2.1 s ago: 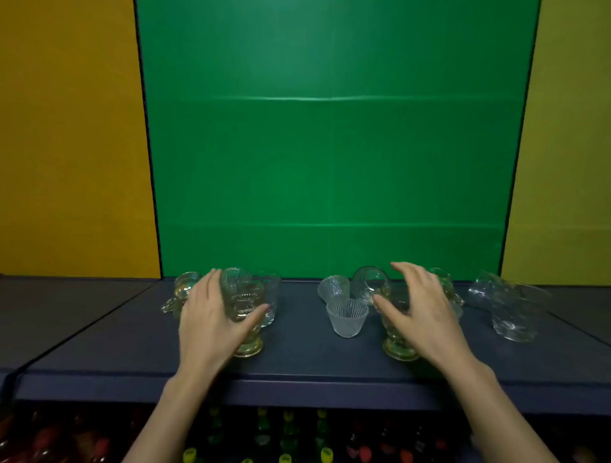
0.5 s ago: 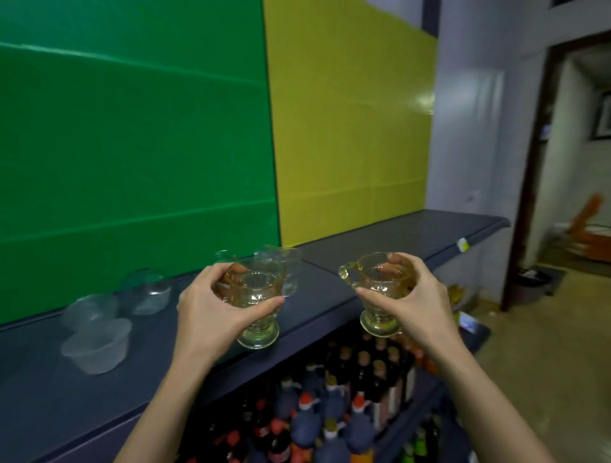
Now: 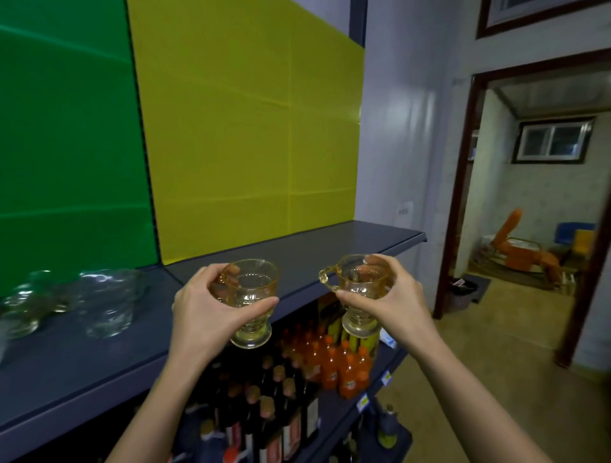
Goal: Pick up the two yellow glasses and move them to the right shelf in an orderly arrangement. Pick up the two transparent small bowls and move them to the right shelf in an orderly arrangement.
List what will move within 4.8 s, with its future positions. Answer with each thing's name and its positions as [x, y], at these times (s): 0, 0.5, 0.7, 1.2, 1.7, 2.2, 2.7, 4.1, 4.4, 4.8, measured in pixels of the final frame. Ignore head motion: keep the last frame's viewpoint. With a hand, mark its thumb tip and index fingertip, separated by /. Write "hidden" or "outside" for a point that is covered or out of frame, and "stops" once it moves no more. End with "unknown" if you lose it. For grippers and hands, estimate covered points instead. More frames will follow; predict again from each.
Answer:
yellow footed glass mug: [250, 301] [305, 254] [303, 242] [292, 247] [291, 248] [290, 249] [290, 249] hidden hidden hidden
yellow footed glass mug: [362, 294] [370, 253] [355, 238] [323, 237] [307, 245] [302, 246] [302, 246] hidden hidden hidden
left hand: [276, 303]/[244, 273] [323, 253]/[295, 236] [320, 240]/[293, 226] [307, 242]/[281, 233] [305, 243]/[280, 236] [292, 237]/[273, 237] [237, 310]/[211, 317] outside outside outside
right hand: [336, 296]/[360, 258] [358, 250]/[369, 227] [346, 235]/[354, 216] [323, 233]/[322, 217] [313, 240]/[308, 224] [327, 214]/[322, 201] [271, 276]/[255, 270] outside outside outside

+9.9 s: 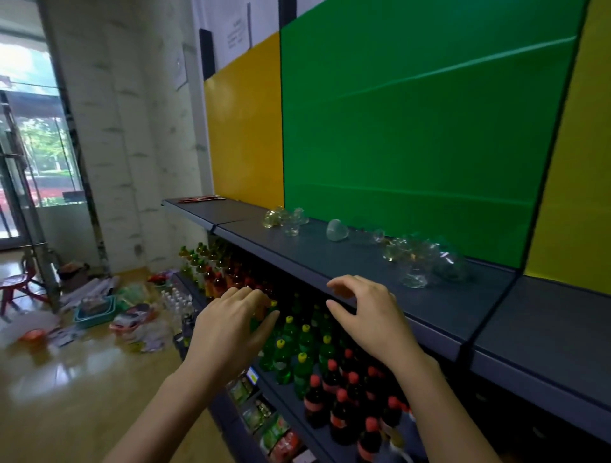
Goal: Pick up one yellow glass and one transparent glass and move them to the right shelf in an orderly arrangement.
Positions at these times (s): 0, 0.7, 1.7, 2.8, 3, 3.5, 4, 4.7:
yellow footed glass mug: [274, 219] [274, 219] [267, 213] [271, 203] [280, 206] [327, 264] [505, 427] hidden
clear dimpled glass tumbler: [292, 224] [292, 224] [287, 221] [289, 216] [296, 223] [336, 317] outside hidden
left hand: [282, 310]/[270, 303] [235, 238]/[232, 234] [269, 208]/[263, 211] [271, 205]/[274, 194] [270, 208]/[287, 196] [294, 268]/[334, 243] [449, 458]/[520, 376] unknown
right hand: [326, 297]/[324, 282] [267, 229]/[273, 221] [273, 217]/[303, 209] [273, 214]/[302, 204] [276, 220]/[309, 210] [304, 288]/[355, 288] unknown

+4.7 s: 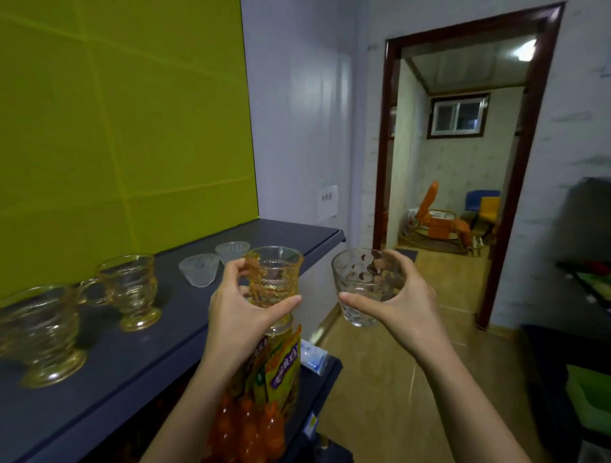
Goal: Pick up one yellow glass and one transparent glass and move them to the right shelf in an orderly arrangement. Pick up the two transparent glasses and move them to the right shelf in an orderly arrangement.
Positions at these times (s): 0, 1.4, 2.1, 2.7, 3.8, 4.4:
yellow footed glass mug: [274, 286] [280, 222] [267, 226] stops
clear dimpled glass tumbler: [367, 285] [312, 210] [291, 218] stops
left hand: [301, 301]/[260, 261] [296, 221]/[272, 212] [282, 225]/[260, 216] [284, 262]/[278, 257] unknown
right hand: [337, 299]/[379, 245] [311, 215]/[305, 196] [294, 220]/[283, 203] [309, 234]/[295, 226] unknown

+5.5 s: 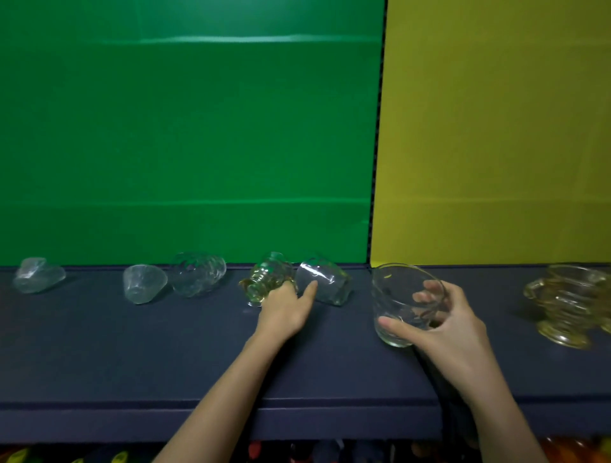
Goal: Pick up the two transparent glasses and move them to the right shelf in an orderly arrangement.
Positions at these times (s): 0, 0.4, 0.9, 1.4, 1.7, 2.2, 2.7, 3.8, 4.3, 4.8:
clear glass tumbler: [406, 305] [433, 304] [452, 306] outside outside outside outside outside outside outside
clear glass tumbler: [324, 282] [328, 277] [352, 273] [469, 314] outside outside outside outside outside hidden
left hand: [313, 278]/[298, 300] [342, 261]/[308, 279] [371, 272]/[330, 260] [510, 357]/[456, 292] outside outside outside outside outside outside
right hand: [378, 324]/[415, 284] [407, 324]/[444, 284] [427, 327]/[463, 284] [581, 397]/outside outside outside outside outside outside outside

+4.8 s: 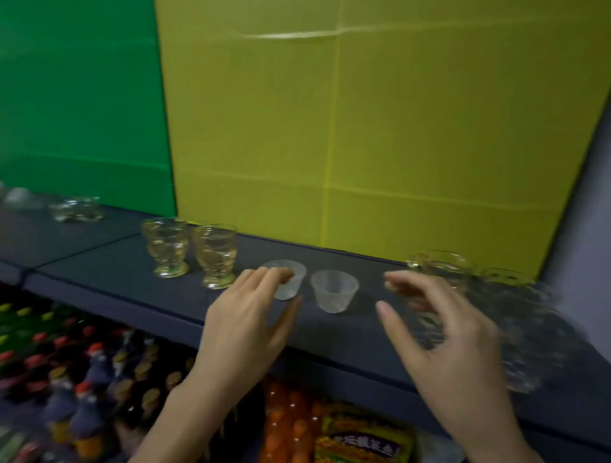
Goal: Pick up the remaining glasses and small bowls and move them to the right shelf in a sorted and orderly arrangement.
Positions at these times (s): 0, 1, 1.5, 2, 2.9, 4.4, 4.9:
clear dimpled glass tumbler: [55, 200] [55, 200] [55, 200] [55, 200] [56, 199] outside [43, 212]
yellow footed glass mug: [76, 209] [76, 209] [76, 209] [76, 209] [76, 208] [12, 236] [124, 266]
left hand: [300, 298]/[291, 280] outside outside outside [45, 209]/[48, 185] outside/[1, 155] [4, 219]/[56, 166]
right hand: [378, 305]/[383, 279] outside outside [41, 194]/[69, 200] [65, 200]/[96, 208] outside/[43, 225] [109, 255]/[154, 256]

